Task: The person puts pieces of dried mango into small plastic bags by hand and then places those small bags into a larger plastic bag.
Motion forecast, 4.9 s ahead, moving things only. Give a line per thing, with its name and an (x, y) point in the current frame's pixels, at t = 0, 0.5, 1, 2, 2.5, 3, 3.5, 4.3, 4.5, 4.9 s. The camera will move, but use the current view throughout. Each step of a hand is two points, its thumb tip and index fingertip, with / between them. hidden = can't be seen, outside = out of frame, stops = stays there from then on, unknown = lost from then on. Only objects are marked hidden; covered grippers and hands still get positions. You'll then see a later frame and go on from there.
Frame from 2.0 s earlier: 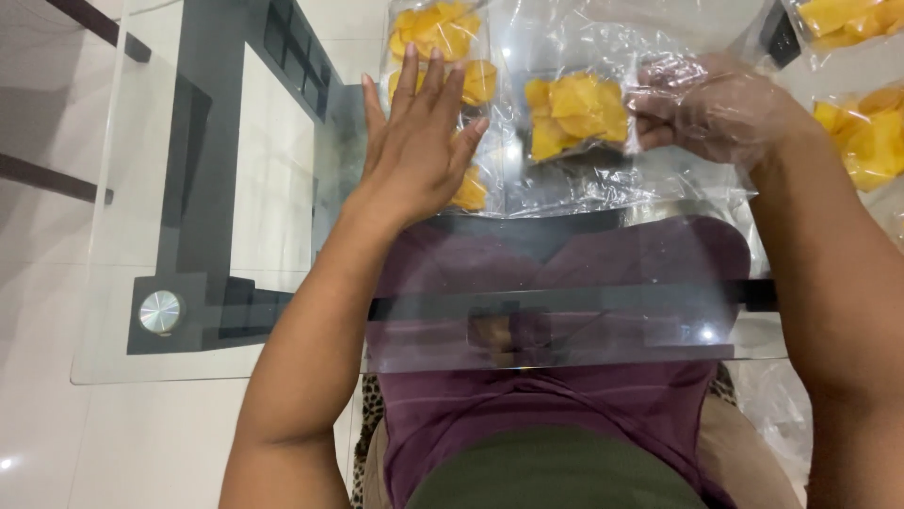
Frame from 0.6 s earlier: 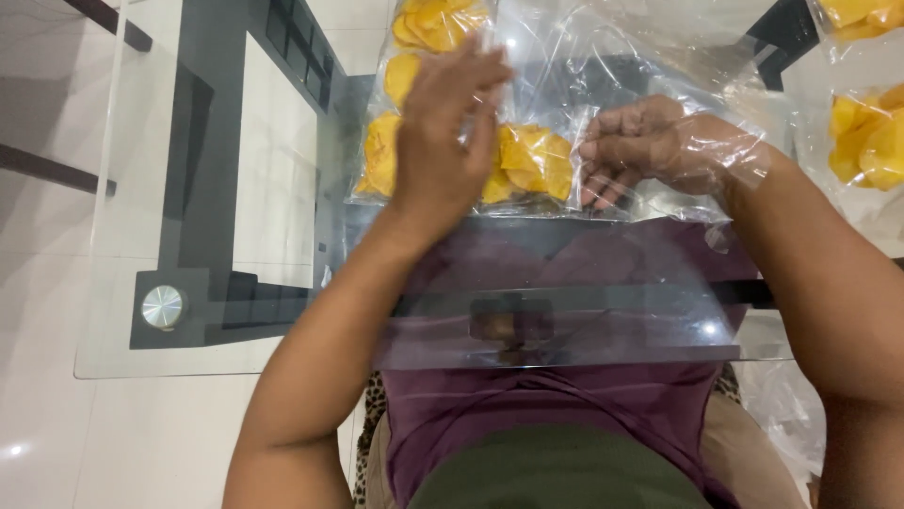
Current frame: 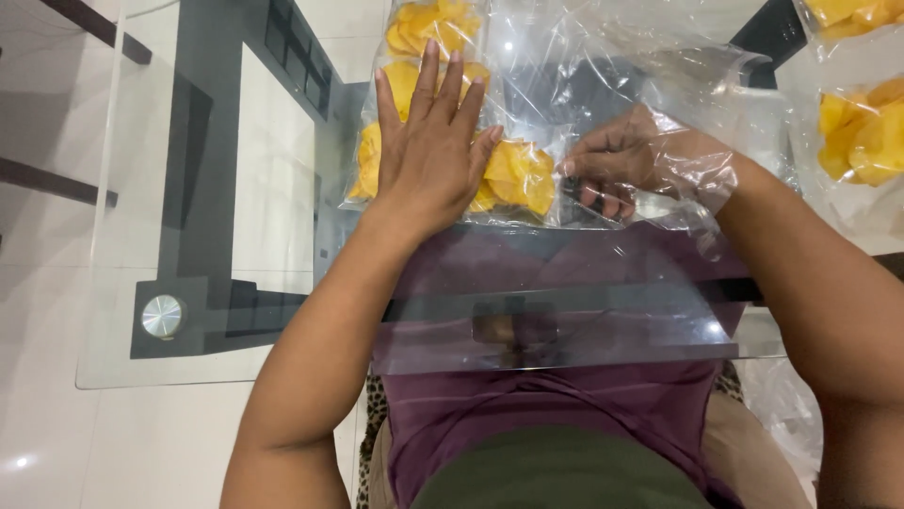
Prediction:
small bag of dried mango: (514, 178) (533, 178) (518, 188) stops
small bag of dried mango: hidden hidden hidden hidden hidden hidden (548, 43) (561, 166) (555, 180) (555, 204)
left hand: (501, 128)/(481, 79) (552, 166)/(550, 94) (551, 167)/(549, 109) (561, 179)/(549, 97) (562, 177)/(545, 88) (549, 146)/(538, 100) (494, 105)/(481, 66) (519, 121)/(521, 114) (520, 124)/(523, 125) (539, 148)/(542, 107)
right hand: (565, 170)/(567, 185) (568, 168)/(562, 166) (687, 96)/(668, 100) outside/(837, 5) unknown

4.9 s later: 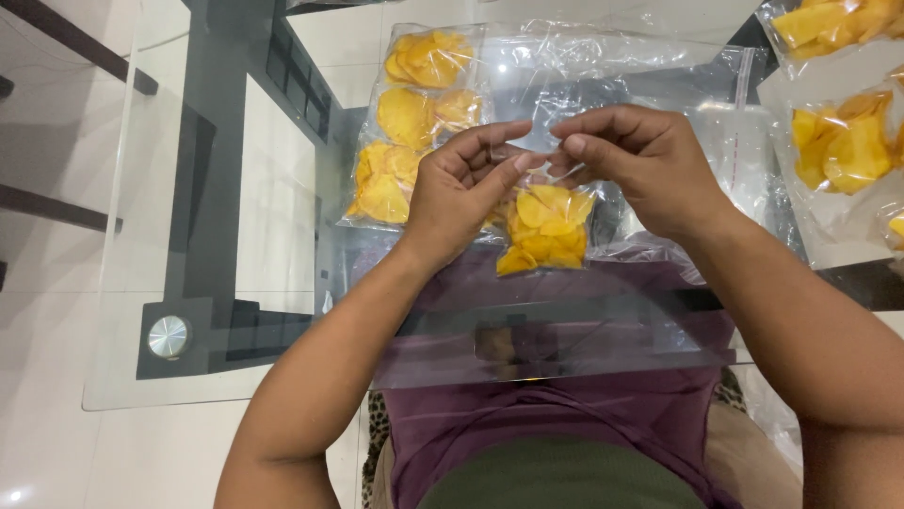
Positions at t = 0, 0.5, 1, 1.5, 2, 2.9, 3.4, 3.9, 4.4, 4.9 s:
left hand: (528, 165)/(529, 127) (525, 162)/(529, 132) (513, 161)/(529, 140) (526, 163)/(528, 160) (526, 164)/(526, 134) (511, 154)/(529, 133) (511, 167)/(528, 146) (519, 162)/(519, 138) (512, 156)/(525, 140) (510, 163)/(522, 142)

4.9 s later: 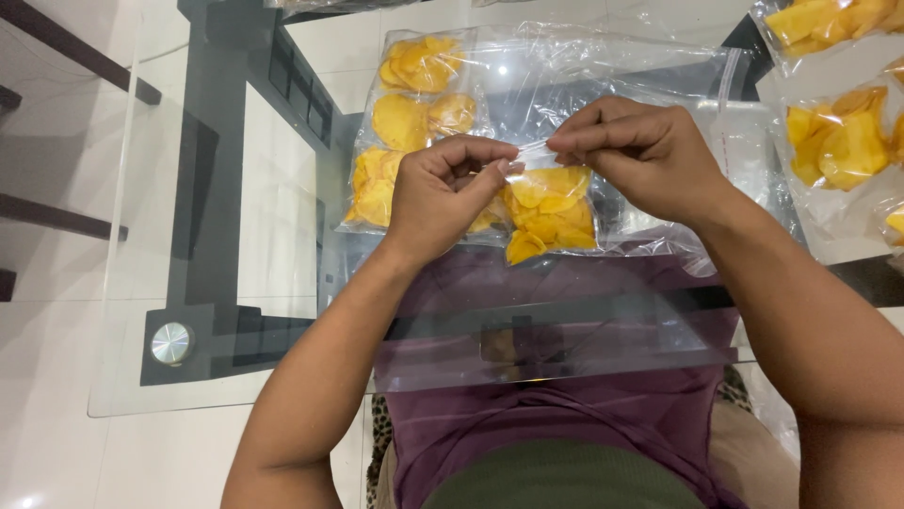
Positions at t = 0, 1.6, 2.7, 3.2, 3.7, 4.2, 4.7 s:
small bag of dried mango: (549, 206) (506, 125) (815, 137) (807, 123) (669, 162) (522, 104) (495, 116)
large clear zip bag: (551, 131) (551, 131) (551, 131) (543, 145) (535, 148) stops
left hand: (502, 166)/(513, 145) (518, 172)/(507, 162) (606, 267)/(606, 217) (586, 233)/(573, 257) (578, 238)/(574, 259) (592, 252)/(580, 262) (545, 189)/(503, 104)
right hand: (570, 153)/(554, 144) (565, 146)/(550, 153) (874, 138)/(864, 145) (865, 118)/(863, 126) (737, 150)/(730, 155) (612, 111)/(595, 100) (554, 100)/(558, 105)

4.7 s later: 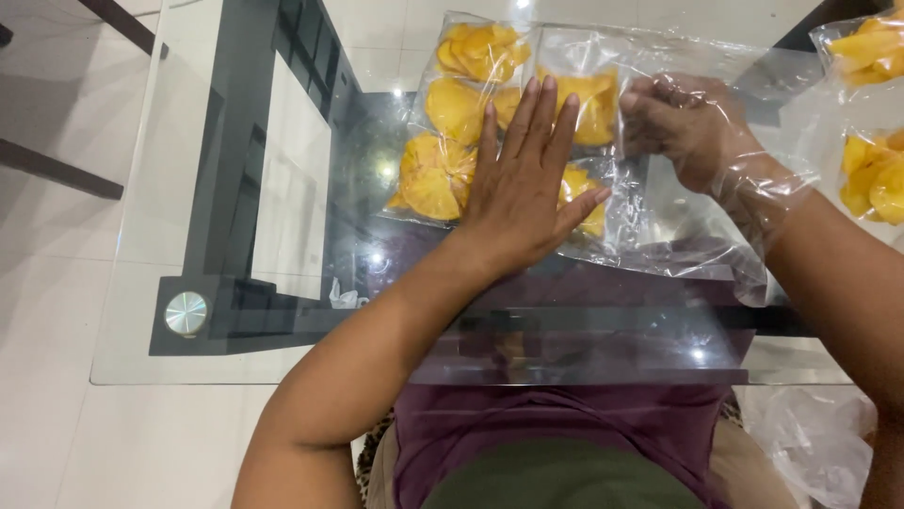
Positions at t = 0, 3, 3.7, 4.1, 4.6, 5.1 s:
small bag of dried mango: hidden outside (639, 132) (636, 176) (612, 221) (598, 223)
large clear zip bag: (593, 144) (615, 142) stops
left hand: (605, 189)/(575, 96) (606, 157)/(597, 96) (598, 164)/(604, 147) (603, 161)/(611, 145) (604, 167)/(608, 147) (589, 163)/(597, 145)
right hand: (622, 99)/(623, 104) outside (719, 82)/(654, 97) (673, 175)/(662, 129) (617, 172)/(606, 157) (625, 166)/(611, 144)

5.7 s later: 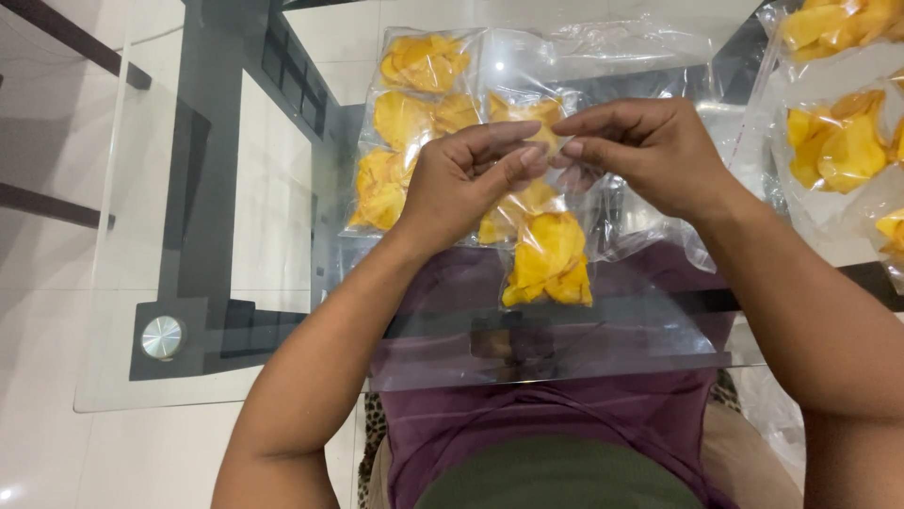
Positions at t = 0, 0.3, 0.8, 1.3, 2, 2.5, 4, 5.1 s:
small bag of dried mango: (547, 240) (545, 241) (545, 241) (544, 241) (542, 238) (549, 232) (524, 232) (531, 220)
left hand: (532, 161)/(536, 128) (522, 150)/(534, 125) (507, 147)/(530, 136) (526, 152)/(531, 141) (517, 147)/(526, 131) (506, 144)/(521, 122) (513, 152)/(522, 134) (516, 149)/(515, 138)
right hand: (569, 155)/(556, 128) (571, 141)/(558, 122) (585, 141)/(573, 125) (579, 151)/(566, 126) (576, 143)/(573, 130) (590, 132)/(575, 124) (583, 153)/(568, 130) (573, 154)/(563, 119)

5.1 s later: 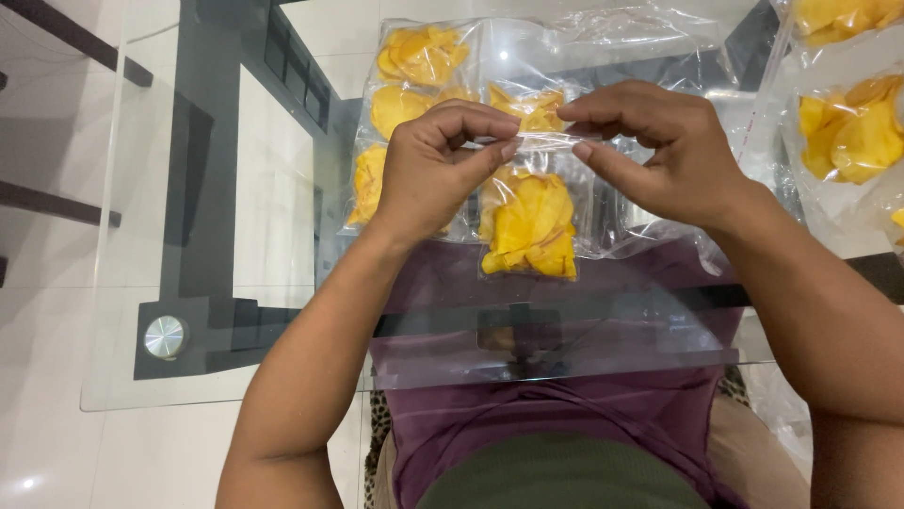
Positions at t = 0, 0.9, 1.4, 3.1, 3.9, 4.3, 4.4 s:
small bag of dried mango: (531, 216) (544, 198) (526, 138) (858, 106) (635, 52) (564, 55) (562, 54)
large clear zip bag: (562, 130) (562, 130) (562, 130) (583, 139) (560, 137) stops
left hand: (515, 143)/(514, 132) (513, 142)/(514, 118) (486, 110)/(473, 90) (552, 172)/(523, 103) (558, 195)/(536, 114) (560, 205)/(540, 118) (561, 204)/(540, 119)
right hand: (574, 148)/(564, 112) (581, 140)/(564, 138) (620, 110)/(608, 90) (891, 55)/(874, 63) (698, 45)/(708, 60) (644, 56)/(631, 73) (630, 58)/(623, 77)

